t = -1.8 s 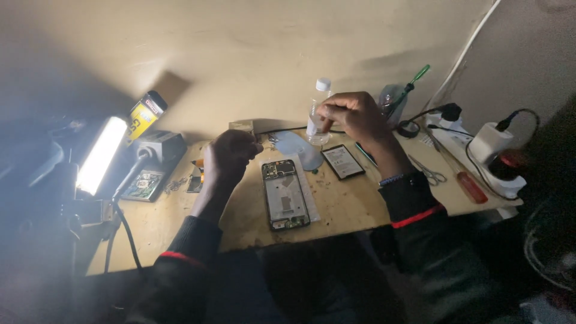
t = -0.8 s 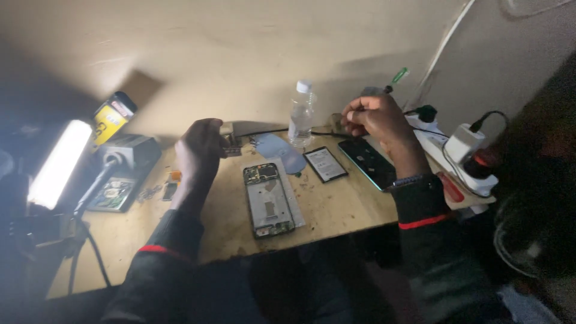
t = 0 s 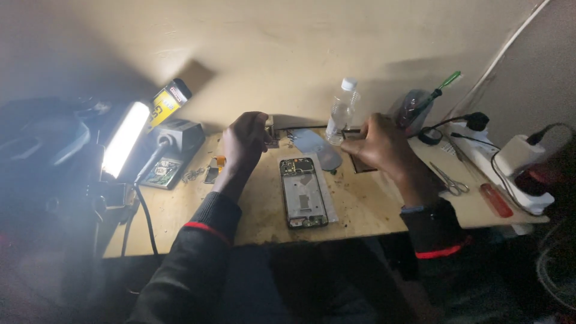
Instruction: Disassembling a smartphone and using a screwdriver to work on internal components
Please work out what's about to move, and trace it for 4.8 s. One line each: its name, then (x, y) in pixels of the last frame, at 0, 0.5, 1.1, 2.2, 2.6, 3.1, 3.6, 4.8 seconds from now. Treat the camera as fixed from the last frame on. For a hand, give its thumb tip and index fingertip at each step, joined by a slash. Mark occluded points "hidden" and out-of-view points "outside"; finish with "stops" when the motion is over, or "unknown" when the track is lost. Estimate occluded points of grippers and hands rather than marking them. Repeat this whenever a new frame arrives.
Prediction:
phone battery with white label: (360, 164) (344, 130) (340, 130) (301, 185) (297, 189) (300, 194) (302, 199) (302, 200)
left hand: (261, 116)/(267, 115) (272, 120)/(276, 123) (283, 128)/(284, 134) (287, 156)/(290, 151) (291, 161)/(294, 155) stops
right hand: (342, 144)/(363, 132) (361, 116)/(336, 112) (354, 115)/(328, 112) (300, 167)/(299, 158) (296, 173)/(295, 165) (299, 177)/(296, 167) (300, 187)/(299, 176) (298, 196)/(294, 196)

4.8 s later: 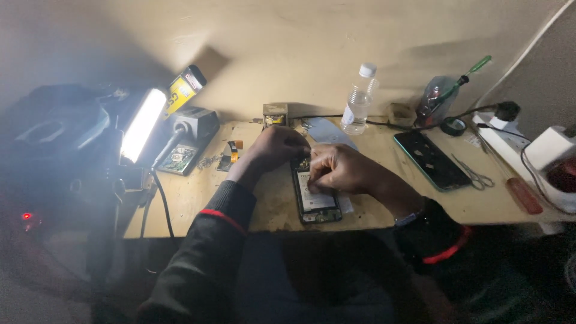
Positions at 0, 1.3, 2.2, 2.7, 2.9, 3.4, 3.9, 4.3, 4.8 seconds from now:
left hand: (307, 155)/(310, 148) (301, 172)/(310, 148) (299, 173)/(309, 147) (296, 166)/(306, 146) stops
right hand: (312, 188)/(308, 188) (315, 188)/(315, 180) (310, 171)/(310, 170) (304, 176)/(301, 173) (304, 175)/(297, 173) (307, 170)/(307, 171) (307, 167)/(323, 167) (301, 178)/(301, 179) (305, 172)/(302, 174)

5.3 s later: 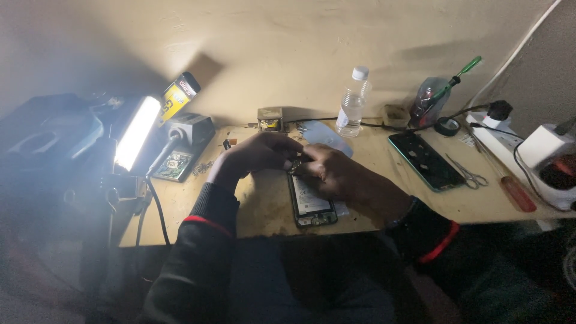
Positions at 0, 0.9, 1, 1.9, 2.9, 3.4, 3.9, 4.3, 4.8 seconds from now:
phone battery with white label: (311, 194) (311, 194) (311, 194) (330, 185) (332, 170) (332, 166) (330, 173) (340, 174) (340, 174)
opened smartphone body: (311, 192) (312, 190) (311, 190) (331, 183) (334, 173) (332, 167) (330, 174) stops
translucent plastic sheet: (341, 209) (341, 209) (341, 209) hidden (329, 190) stops
left hand: (293, 168)/(303, 149) (290, 168)/(300, 146) (288, 167)/(301, 147) (295, 164)/(304, 150) (288, 156)/(294, 145) (291, 160)/(303, 146) (288, 161)/(299, 148) (298, 144)/(299, 139) (298, 144)/(297, 142)
right hand: (298, 176)/(298, 179) (324, 149)/(318, 147) (321, 151)/(316, 150) (301, 199)/(322, 152) (321, 191)/(321, 152) (328, 187)/(313, 154) (324, 192)/(307, 164) (374, 111)/(369, 104) (424, 127)/(420, 124)

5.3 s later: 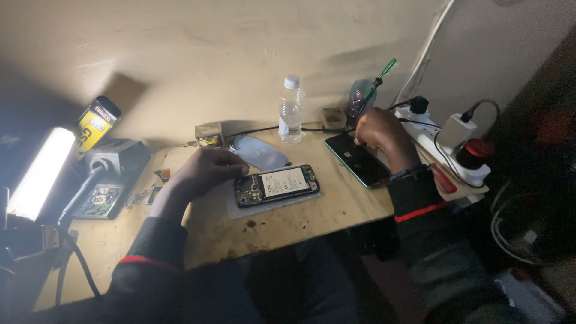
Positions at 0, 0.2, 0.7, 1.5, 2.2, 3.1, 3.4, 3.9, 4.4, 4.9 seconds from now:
black and teal phone back cover: (359, 159) (354, 161) (330, 160) stops
green screwdriver with black cap: (368, 95) (368, 95) (368, 95) (368, 95) (368, 95) (368, 98) (377, 78) (334, 116) (330, 115) (276, 127)
left hand: (243, 171)/(245, 165) (246, 170)/(246, 166) (245, 169)/(246, 166) (245, 169)/(245, 166) (243, 162)/(241, 164) (223, 133)/(231, 151) (223, 132)/(232, 150) (224, 132)/(233, 150) (225, 133)/(231, 150) (242, 159)/(241, 151)
right hand: (359, 139)/(355, 141) (353, 142)/(350, 141) (326, 138)/(324, 136) (329, 132)/(328, 127) (359, 116)/(358, 114) (368, 83)/(377, 80) (402, 51)/(404, 53) (332, 101)/(335, 94) (331, 95)/(334, 89) (284, 109)/(290, 105)

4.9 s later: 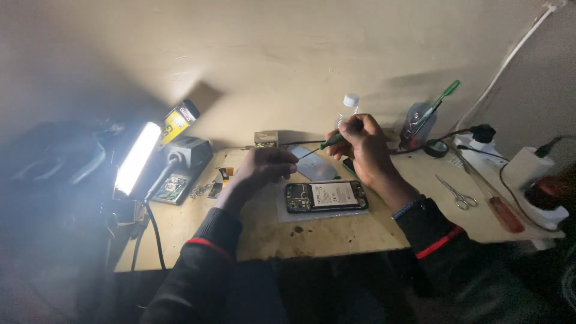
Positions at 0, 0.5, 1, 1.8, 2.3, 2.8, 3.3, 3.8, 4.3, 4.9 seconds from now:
phone battery with white label: (333, 194) (333, 194) (333, 194) (333, 194) (334, 194) (333, 194) (335, 193) (333, 202) (333, 202) (337, 207)
green screwdriver with black cap: (331, 141) (330, 140) (328, 142) (328, 148) (319, 163) (318, 162) (325, 151) (313, 155) (298, 156) (316, 143)
left hand: (297, 168)/(296, 160) (301, 160)/(297, 155) (301, 160)/(297, 156) (293, 175)/(295, 167) (298, 193)/(301, 180) (297, 194)/(299, 182) (298, 186)/(301, 177) (302, 184)/(302, 172) (284, 186)/(295, 175) (292, 192)/(310, 171)
right hand: (342, 125)/(347, 122) (341, 124)/(348, 122) (340, 125)/(347, 123) (331, 131)/(339, 124) (315, 153)/(310, 131) (315, 152)/(309, 132) (326, 135)/(324, 116) (308, 142)/(303, 122) (292, 145)/(285, 126) (314, 126)/(313, 109)

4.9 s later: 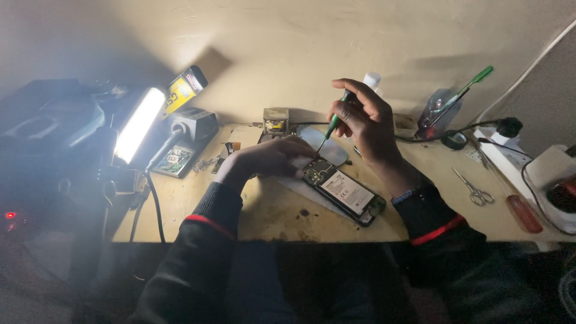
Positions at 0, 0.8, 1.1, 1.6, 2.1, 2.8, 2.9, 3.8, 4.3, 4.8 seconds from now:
phone battery with white label: (347, 193) (325, 201) stops
opened smartphone body: (343, 191) (324, 198) stops
green screwdriver with black cap: (333, 123) (318, 133) (317, 133) (314, 134) (313, 135) (314, 135) (313, 137) (307, 132) stops
left hand: (301, 174)/(322, 153) (294, 162)/(310, 150) (293, 161)/(305, 148) (295, 162)/(307, 149) (296, 164)/(307, 151) (298, 165)/(309, 150) (297, 166)/(308, 150) stops
right hand: (333, 104)/(334, 85) (316, 118)/(313, 97) (315, 120)/(312, 95) (311, 123)/(306, 98) (309, 124)/(304, 103) (305, 126)/(301, 126) (302, 122)/(295, 122) (309, 137)/(295, 133) (303, 127)/(301, 125) (308, 132)/(304, 113)

